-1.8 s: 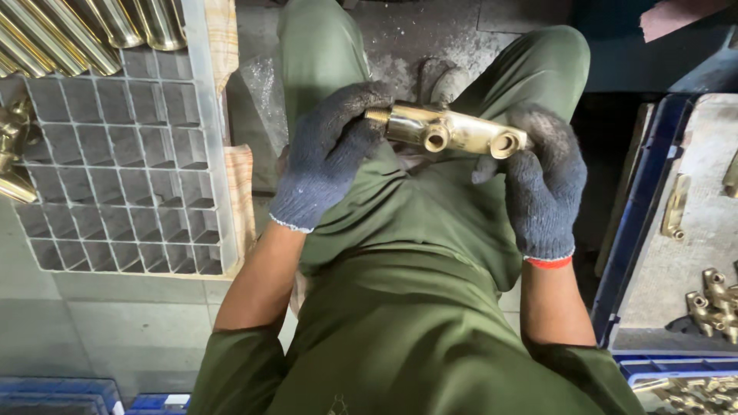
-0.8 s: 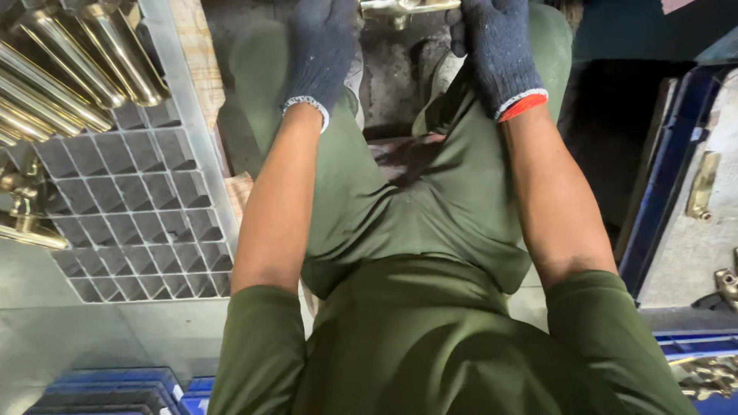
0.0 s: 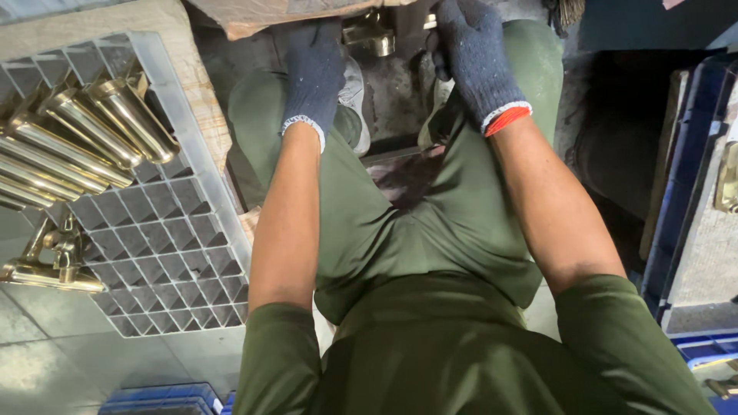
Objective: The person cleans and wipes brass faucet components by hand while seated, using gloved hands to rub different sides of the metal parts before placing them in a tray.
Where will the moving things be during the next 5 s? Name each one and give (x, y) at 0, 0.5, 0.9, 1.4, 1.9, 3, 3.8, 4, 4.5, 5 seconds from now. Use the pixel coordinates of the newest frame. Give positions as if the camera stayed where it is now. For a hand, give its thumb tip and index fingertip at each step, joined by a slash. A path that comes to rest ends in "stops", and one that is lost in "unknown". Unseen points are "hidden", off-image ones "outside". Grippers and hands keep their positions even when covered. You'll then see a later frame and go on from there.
brass faucet body: (383, 30) (395, 94) (401, 60) (398, 41) (390, 25) (417, 63) (407, 133) (404, 101) (408, 72) (410, 83)
left hand: (333, 24)/(341, 40) (344, 123)/(343, 105) (378, 103)/(363, 93) (350, 66)/(353, 76) (339, 19)/(335, 43) (428, 85)/(409, 104) (389, 183)/(374, 177) (398, 151)/(380, 152) (409, 122)/(394, 129) (409, 128)/(397, 140)
right hand: (445, 5)/(436, 25) (455, 68)/(434, 60) (438, 15)/(427, 20) (442, 0)/(433, 13) (449, 0)/(446, 29) (435, 25)/(421, 23) (441, 92)/(427, 78) (428, 49)/(420, 39) (425, 16)/(420, 30) (430, 27)/(424, 46)

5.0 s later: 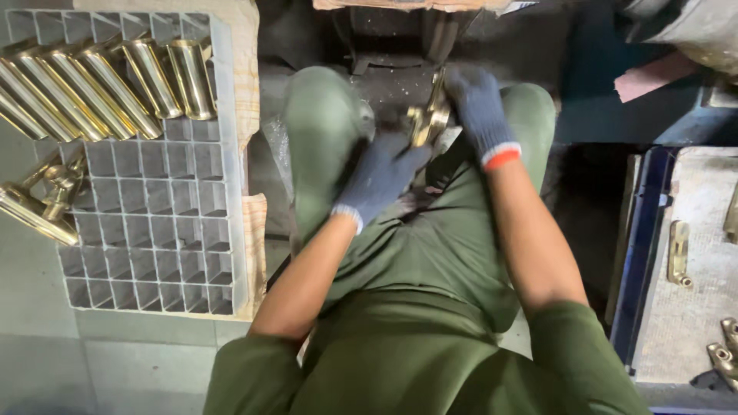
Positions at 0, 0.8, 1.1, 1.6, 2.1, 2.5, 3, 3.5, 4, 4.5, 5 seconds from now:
brass faucet body: (430, 113) (442, 208) (424, 149) (424, 121) (421, 113) (428, 109) (422, 122) (438, 192) (440, 182) (428, 92) (430, 85)
left hand: (426, 148)/(412, 158) (401, 206)/(408, 175) (410, 124)/(421, 110) (408, 79)/(410, 90) (404, 76)/(412, 87) (414, 100)/(424, 89) (414, 82)/(413, 96) (432, 179)/(443, 165) (441, 145)/(451, 139) (416, 65)/(433, 76) (425, 78)/(436, 82)
right hand: (453, 71)/(444, 86) (426, 252)/(420, 201) (422, 185)/(406, 157) (429, 139)/(403, 123) (425, 107)/(406, 107) (421, 146)/(409, 121) (422, 143)/(403, 124) (432, 229)/(414, 192) (427, 243)/(428, 220) (425, 129)/(443, 130) (422, 97)/(439, 102)

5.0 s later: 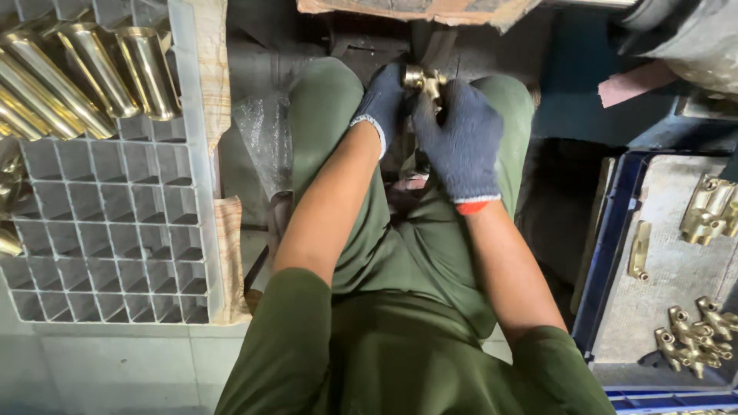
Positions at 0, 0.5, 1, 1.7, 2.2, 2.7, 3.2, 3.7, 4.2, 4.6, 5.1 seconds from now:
brass faucet body: (428, 83) (425, 175) (444, 170) (450, 164) (462, 175) (457, 171) (453, 173) (445, 153) (466, 100) (457, 53) (461, 44)
left hand: (420, 73)/(431, 79) (375, 150)/(393, 118) (411, 128)/(413, 133) (394, 129)/(415, 131) (426, 165)/(441, 136) (428, 154)/(444, 127) (416, 148)/(419, 155) (408, 122)/(413, 125) (410, 89)/(417, 106) (404, 38)/(406, 61) (396, 38)/(403, 55)
right hand: (422, 98)/(439, 104) (457, 208)/(474, 185) (456, 221)/(474, 203) (450, 218)/(462, 208) (455, 230)/(446, 222) (456, 232)/(442, 230) (445, 230)/(448, 219) (436, 215)/(451, 199) (520, 110)/(505, 106) (503, 47)/(493, 52) (502, 38)/(494, 49)

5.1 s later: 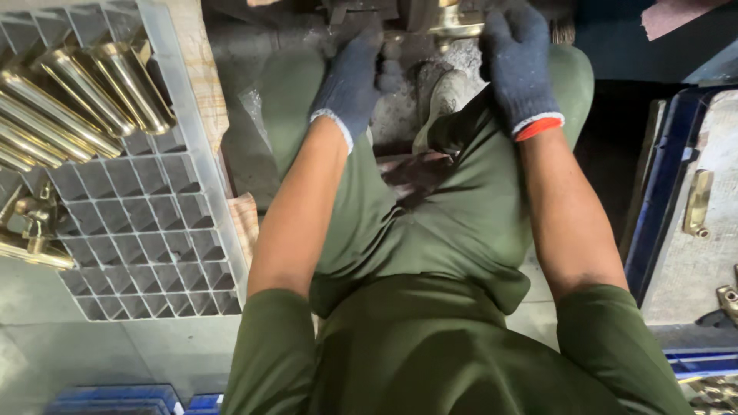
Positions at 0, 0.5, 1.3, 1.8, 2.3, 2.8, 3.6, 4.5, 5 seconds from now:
brass faucet body: (444, 28) (449, 33) (452, 117) (454, 126) (405, 94) (415, 94) (401, 96) (431, 158) (421, 86)
left hand: (375, 32)/(384, 50) (387, 38)/(386, 52) (377, 105)/(394, 125) (386, 122)/(389, 114) (369, 59)/(390, 72) (376, 57)/(400, 62) (368, 61)/(392, 73) (378, 133)/(387, 98) (359, 38)/(399, 36)
right hand: (489, 15)/(483, 27) (491, 18)/(488, 36) (505, 145)/(502, 125) (477, 175)/(496, 159) (397, 139)/(417, 142) (397, 144)/(423, 150) (394, 143)/(413, 142) (424, 211)/(442, 200) (405, 127)/(433, 131)

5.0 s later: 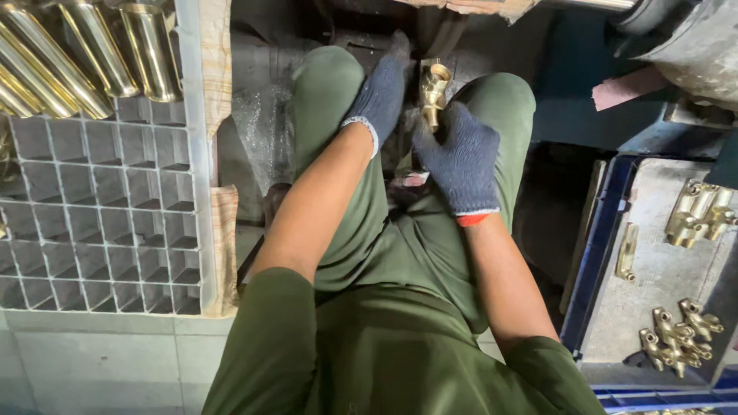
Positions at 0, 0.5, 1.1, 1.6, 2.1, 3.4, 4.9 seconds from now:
brass faucet body: (434, 89) (419, 156) (284, 323) (160, 305) hidden hidden hidden
left hand: (380, 35)/(414, 44) (345, 141)/(350, 109) (345, 304)/(351, 258) (203, 270)/(188, 257) unknown
right hand: (420, 119)/(445, 128) (439, 204)/(452, 190) (357, 281)/(361, 256) (367, 177)/(366, 190) (364, 191)/(363, 201) outside (299, 134)/(304, 131)

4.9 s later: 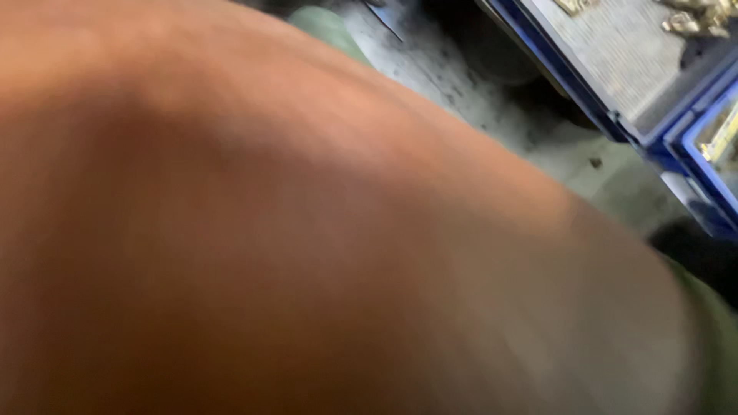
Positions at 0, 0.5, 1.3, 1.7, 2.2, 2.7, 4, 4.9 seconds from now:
brass faucet body: (341, 221) (341, 221) hidden hidden hidden hidden (500, 45) (202, 209)
left hand: (295, 200)/(287, 192) (294, 186)/(283, 175) (273, 185)/(263, 186) (280, 176)/(271, 179) (289, 167)/(276, 167) (288, 148)/(279, 149) (305, 128)/(306, 116) (255, 232)/(230, 204)
right hand: (203, 242)/(208, 234) (301, 224)/(286, 216) (557, 134)/(567, 136) (557, 129)/(555, 133) (557, 133)/(558, 137) (592, 100)/(607, 88) (547, 94)/(529, 87) (320, 157)/(308, 135)

